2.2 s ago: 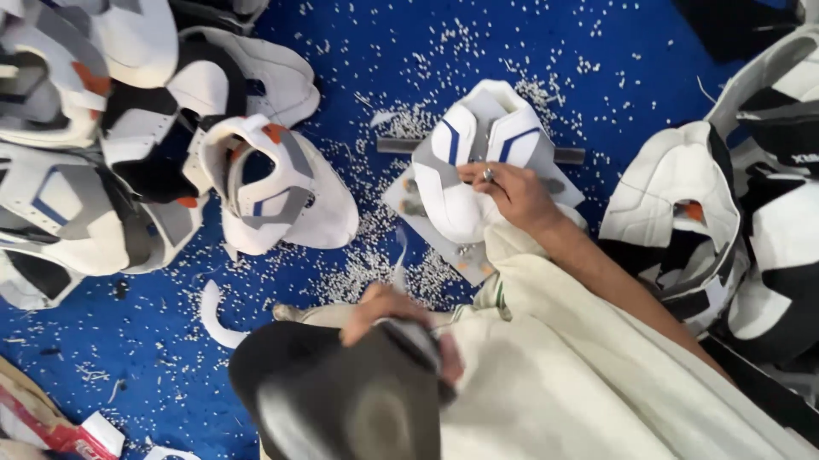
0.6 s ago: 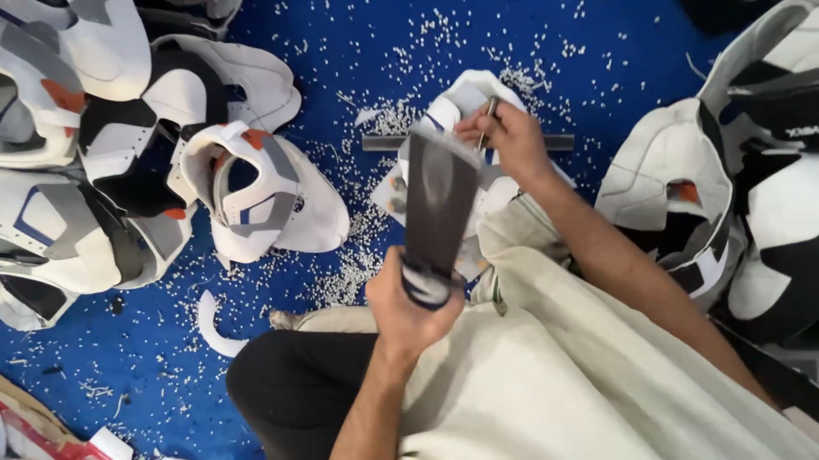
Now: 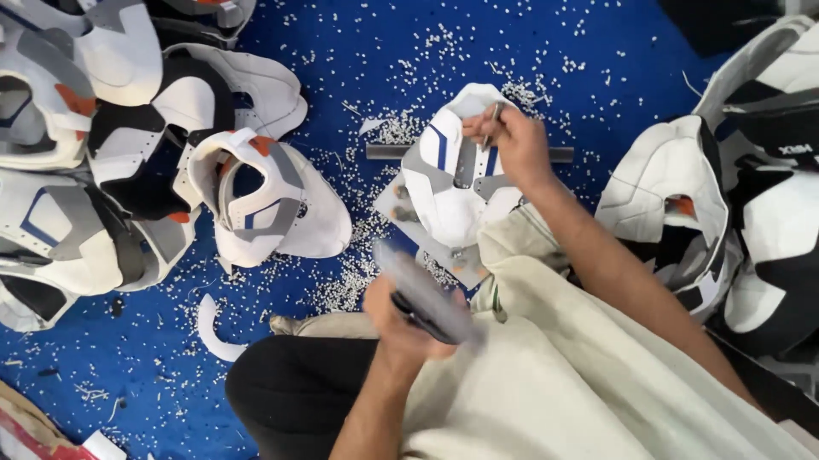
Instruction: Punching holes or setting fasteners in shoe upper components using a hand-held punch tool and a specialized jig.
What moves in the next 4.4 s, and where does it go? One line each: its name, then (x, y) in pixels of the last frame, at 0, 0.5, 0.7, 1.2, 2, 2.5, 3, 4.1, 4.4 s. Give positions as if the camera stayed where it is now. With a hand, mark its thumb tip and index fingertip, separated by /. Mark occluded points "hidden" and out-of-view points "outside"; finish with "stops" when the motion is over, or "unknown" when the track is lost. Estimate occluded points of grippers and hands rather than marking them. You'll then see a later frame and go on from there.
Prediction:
flat metal striking bar with wrapped handle: (422, 300) (418, 221) (363, 339) (384, 235) (386, 241) (412, 234) (411, 232) (389, 215) (418, 180)
small steel hole punch: (491, 125) (503, 106) (496, 109) (473, 121) (459, 133) (453, 162) (452, 144) (456, 102) (515, 121)
left hand: (459, 290)/(432, 275) (447, 282)/(418, 271) (457, 291)/(419, 267) (421, 291)/(395, 286) (423, 301)/(394, 291) (430, 285)/(405, 277) (430, 280)/(406, 272) (428, 280)/(394, 272) (421, 252)/(395, 232)
right hand: (486, 121)/(479, 126) (504, 89)/(493, 105) (491, 110)/(484, 117) (470, 117)/(465, 121) (452, 142)/(446, 147) (446, 166)/(440, 160) (456, 148)/(436, 140) (453, 86)/(447, 92) (446, 125)/(439, 118)

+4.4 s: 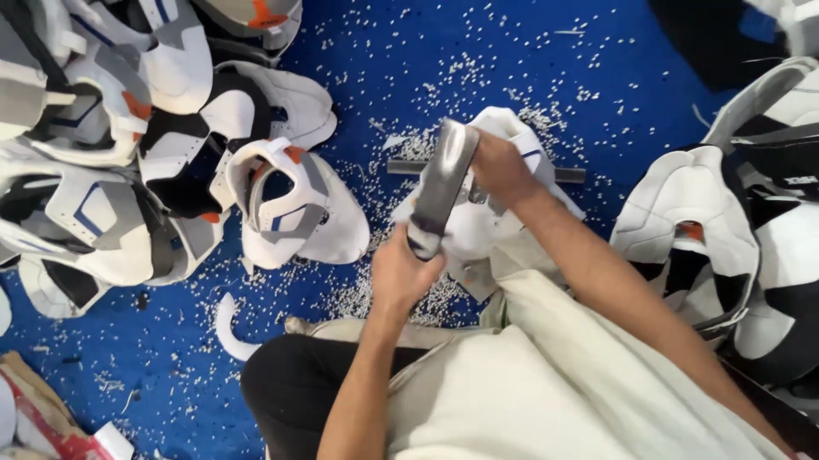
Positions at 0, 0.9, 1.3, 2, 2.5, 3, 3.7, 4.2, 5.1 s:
flat metal striking bar with wrapped handle: (439, 192) hidden hidden (408, 364) (408, 364) (401, 317) (441, 256) (385, 386) (425, 312)
small steel hole punch: (531, 144) (778, 233) hidden hidden hidden (489, 191) (500, 195) (489, 191) (502, 162)
white and grey shoe upper with blue stripes: (486, 185) (489, 123) hidden hidden hidden hidden hidden hidden hidden
black and white shoe upper: (687, 236) (660, 218) (475, 219) (485, 189) (481, 185) (482, 186) (488, 185) (483, 185) (479, 185)
left hand: (438, 260)/(414, 241) (452, 124)/(431, 116) (455, 242)/(420, 195) (449, 256)/(466, 234) (467, 279)/(472, 245) (415, 360)/(385, 309) (456, 315)/(433, 298) (453, 327)/(424, 313) (463, 301)/(433, 278)
right hand: (467, 144)/(461, 137) (727, 226)/(736, 216) (531, 227)/(526, 197) (536, 241)/(504, 210) (522, 210)/(506, 195) (483, 194)/(481, 196) (492, 194)/(488, 191) (486, 194)/(479, 194) (496, 162)/(490, 163)

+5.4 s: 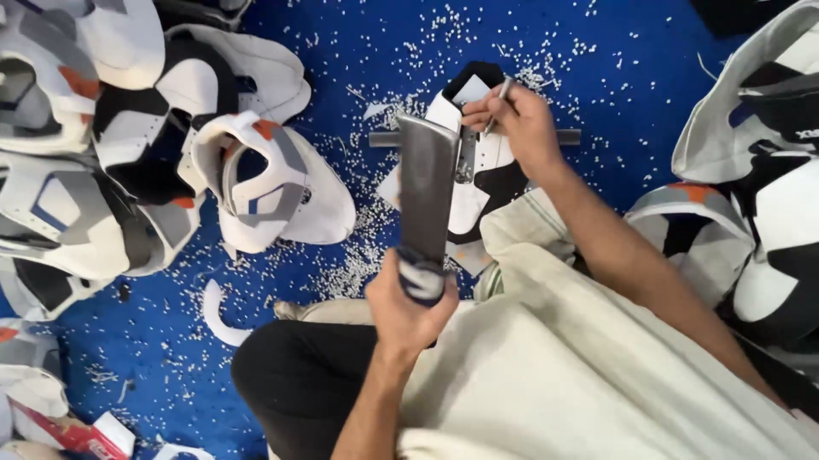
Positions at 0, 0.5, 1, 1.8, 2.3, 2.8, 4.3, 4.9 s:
flat metal striking bar with wrapped handle: (424, 211) (410, 199) (434, 207) (408, 268) (305, 427) (388, 270) (358, 222) (371, 267)
small steel hole punch: (495, 107) (508, 78) (505, 96) (442, 179) (451, 139) (453, 133) (456, 100) (548, 82)
left hand: (454, 282)/(424, 265) (446, 274)/(418, 261) (445, 268)/(420, 255) (433, 296)/(401, 273) (417, 359)/(371, 343) (433, 296)/(399, 287) (424, 288)/(383, 276) (396, 319)/(358, 306)
right hand: (487, 107)/(481, 114) (501, 82)/(492, 92) (503, 96)/(493, 97) (436, 181)/(434, 171) (441, 144)/(436, 150) (446, 133)/(442, 139) (453, 84)/(446, 94) (545, 76)/(528, 77)

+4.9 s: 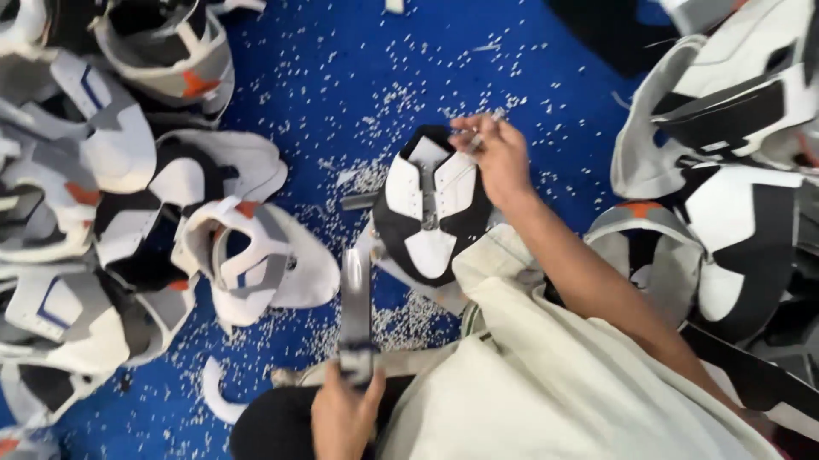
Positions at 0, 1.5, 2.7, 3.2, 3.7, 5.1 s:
flat metal striking bar with wrapped handle: (356, 319) (377, 358) (375, 285) (389, 333) outside (394, 401)
small steel hole punch: (484, 133) hidden (460, 183) (444, 203) (441, 215) (439, 187)
white and grey shoe upper with blue stripes: (653, 128) (432, 214) (433, 202) (440, 205) (438, 202) (432, 203)
left hand: (384, 367)/(348, 359) (390, 238)/(393, 197) (428, 307)/(418, 274) (412, 373)/(383, 345) (423, 383)/(371, 349) (432, 325)/(395, 313)
right hand: (480, 128)/(466, 131) (457, 207)/(452, 163) (453, 193)/(445, 188) (440, 207)/(437, 207) (437, 222)/(423, 215) (433, 193)/(427, 191)

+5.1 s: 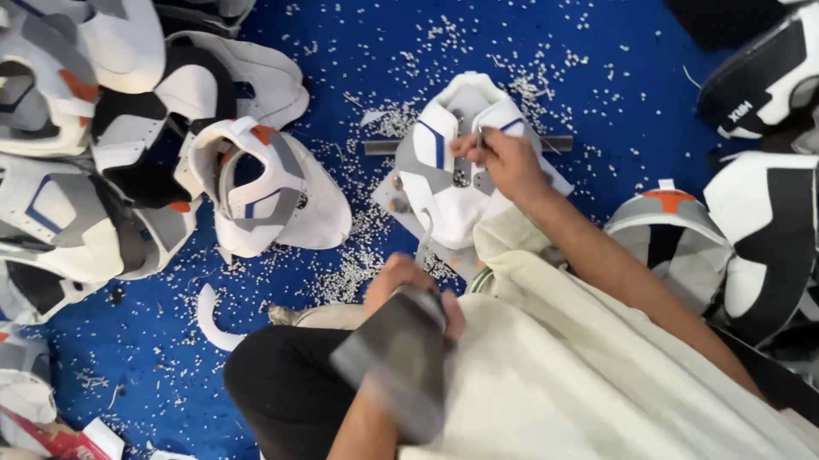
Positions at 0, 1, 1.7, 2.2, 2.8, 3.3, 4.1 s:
flat metal striking bar with wrapped handle: (399, 358) (407, 340) (416, 264) (381, 238) (420, 226) (346, 430) (421, 206)
small steel hole punch: (480, 142) (488, 120) (487, 117) (450, 145) (449, 145) (449, 146) hidden
left hand: (452, 288)/(416, 269) (455, 268)/(412, 241) (449, 263)/(430, 244) (421, 294)/(392, 285) (433, 289)/(406, 275) (425, 347)/(376, 337) (432, 270)/(409, 256)
right hand: (472, 148)/(465, 145) (479, 118)/(471, 118) (486, 115)/(476, 113) (446, 147)/(441, 148) (446, 171)/(439, 166) (442, 150)/(432, 151) (447, 146)/(439, 138)

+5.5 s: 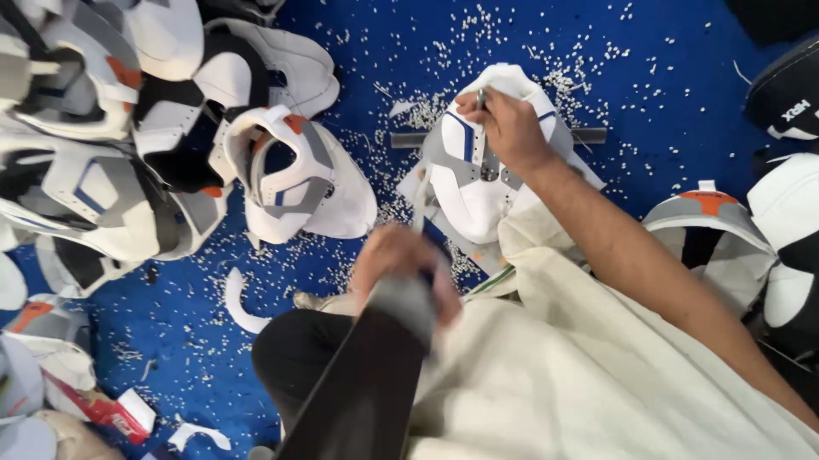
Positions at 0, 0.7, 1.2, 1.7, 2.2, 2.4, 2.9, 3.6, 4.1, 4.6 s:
flat metal striking bar with wrapped handle: (371, 377) (415, 287) (415, 287) (415, 287) (415, 287) (415, 287) (415, 287) (415, 287) (415, 287) hidden
small steel hole punch: (480, 101) (607, 123) (608, 155) (616, 159) (627, 167) (793, 129) (583, 149) (588, 191) (507, 256) (510, 248)
white and grey shoe upper with blue stripes: (493, 153) (498, 154) outside outside hidden hidden hidden hidden hidden hidden
black and white shoe upper with logo: (786, 92) (786, 92) (786, 92) (786, 92) (786, 92) (786, 92) (449, 155) (525, 199) (518, 139) (452, 119)
square white punching board: hidden hidden (493, 179) (511, 175) (516, 176) (519, 172) (547, 161) stops
left hand: (458, 275)/(418, 248) (427, 240)/(391, 218) (350, 123)/(311, 101) (439, 186)/(412, 161) (446, 184)/(432, 162) (447, 183)/(433, 160) (378, 166)/(392, 144) (472, 229)/(491, 181) (539, 194)/(598, 163) (480, 202)/(509, 169)
right hand: (471, 106)/(469, 104) (581, 123)/(582, 107) (587, 155)/(585, 139) (591, 166)/(605, 144) (603, 171)/(613, 154) (739, 127)/(782, 96) (573, 160)/(570, 126) (574, 203)/(556, 172) (501, 264)/(503, 257) (503, 257)/(504, 253)

